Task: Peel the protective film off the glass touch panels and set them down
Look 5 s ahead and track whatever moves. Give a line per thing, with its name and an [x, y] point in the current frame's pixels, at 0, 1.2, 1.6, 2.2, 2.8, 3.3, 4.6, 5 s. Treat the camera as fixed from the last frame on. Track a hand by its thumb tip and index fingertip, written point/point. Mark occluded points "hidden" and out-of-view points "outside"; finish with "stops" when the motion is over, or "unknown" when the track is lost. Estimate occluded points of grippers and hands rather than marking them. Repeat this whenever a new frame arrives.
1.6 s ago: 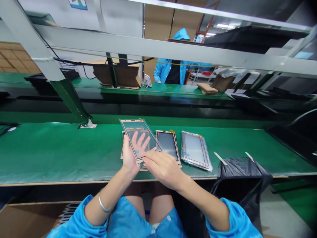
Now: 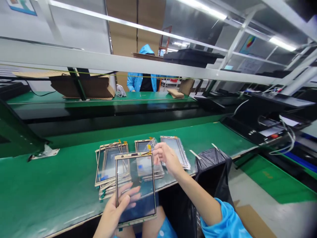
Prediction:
glass touch panel: [136, 188] hidden [139, 203] [139, 214] [132, 218] [132, 233] [119, 211] [129, 185]
thin clear protective film: [146, 162] [310, 216] hidden hidden hidden hidden hidden hidden
beige adhesive liner strip: hidden hidden hidden [143, 176] [139, 179] [147, 192] [197, 193] [213, 230]
short beige adhesive liner strip: hidden hidden hidden hidden hidden hidden outside [132, 220]
right hand: [158, 144]/[155, 150] [297, 221]/[281, 212] unknown

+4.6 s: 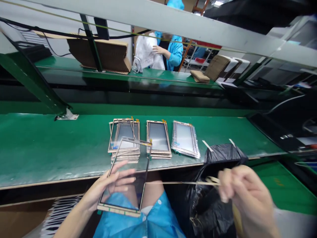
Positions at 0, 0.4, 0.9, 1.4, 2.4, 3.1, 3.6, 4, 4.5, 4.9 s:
glass touch panel: [127, 177] [137, 158] [131, 154] [122, 159] [103, 158] [97, 160] [97, 160] [96, 161] [104, 161] [96, 161]
beige adhesive liner strip: [211, 181] [209, 210] hidden hidden hidden hidden hidden hidden hidden hidden
short beige adhesive liner strip: [119, 211] [138, 186] [145, 185] [134, 188] [124, 187] [126, 188] [124, 188] [122, 188] [119, 188] [117, 191]
left hand: [119, 171]/[127, 162] [128, 157]/[133, 146] [129, 163]/[130, 150] [119, 165]/[119, 151] [104, 170]/[101, 157] [102, 174]/[96, 160] [101, 175]/[95, 160] [100, 175]/[95, 161] [102, 166]/[102, 154] [95, 172]/[92, 158]
right hand: [235, 180]/[237, 186] [221, 190]/[218, 197] [162, 175]/[162, 175] [155, 172]/[152, 177] [141, 166]/[139, 177] [142, 166]/[141, 180] [144, 168]/[144, 172] [143, 169]/[142, 171] [137, 168]/[134, 174] [131, 178]/[130, 180]

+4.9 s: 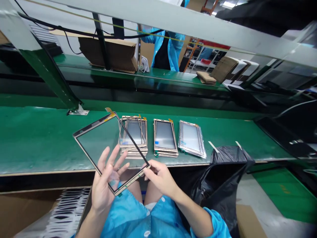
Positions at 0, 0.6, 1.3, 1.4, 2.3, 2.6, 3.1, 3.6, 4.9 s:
glass touch panel: [112, 152] [107, 153] [100, 155] [98, 157] [88, 160] [77, 168] [65, 173] [63, 182] [73, 172]
short beige adhesive liner strip: [131, 180] [131, 182] [129, 184] [130, 185] [131, 187] [133, 183] [127, 186] [128, 186] [132, 190]
left hand: [111, 162]/[108, 148] [108, 165]/[104, 152] [105, 169]/[100, 156] [104, 171]/[98, 158] [101, 181]/[90, 168] [99, 185]/[84, 176] [82, 190]/[62, 181] [78, 194]/[59, 188] [83, 193]/[69, 181]
right hand: [144, 171]/[142, 173] [146, 164]/[143, 178] [150, 165]/[147, 170] [151, 167]/[146, 170] [148, 168]/[148, 175] [149, 161]/[144, 172] [138, 165]/[137, 170] [142, 161]/[137, 169] [148, 174]/[143, 176]

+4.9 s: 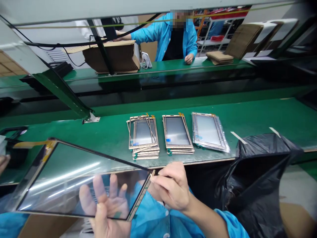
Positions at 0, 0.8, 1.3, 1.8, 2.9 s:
glass touch panel: [82, 182] [108, 166] [106, 163] [113, 149] [181, 185]
short beige adhesive liner strip: [142, 196] [141, 188] [143, 184] hidden hidden
left hand: [96, 200]/[81, 189] [108, 178]/[101, 165] [113, 175]/[105, 162] [111, 156]/[110, 144] [170, 192]/[176, 175]
right hand: [157, 178]/[152, 180] [156, 164]/[155, 166] [161, 173]/[157, 178] unknown

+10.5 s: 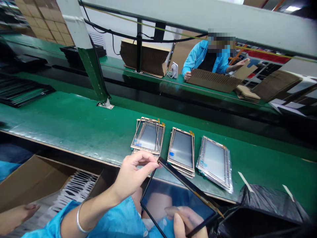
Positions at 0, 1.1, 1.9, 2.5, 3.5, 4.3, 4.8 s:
glass touch panel: [178, 202] [187, 171] [151, 142] [151, 152] [84, 131] [77, 125] [74, 122]
thin beige adhesive liner strip: hidden [165, 162] [137, 150] [200, 180] hidden hidden hidden
left hand: [156, 163]/[156, 167] [146, 175]/[149, 148] [151, 150]/[153, 140] [146, 154]/[150, 145] [84, 133]/[79, 128] unknown

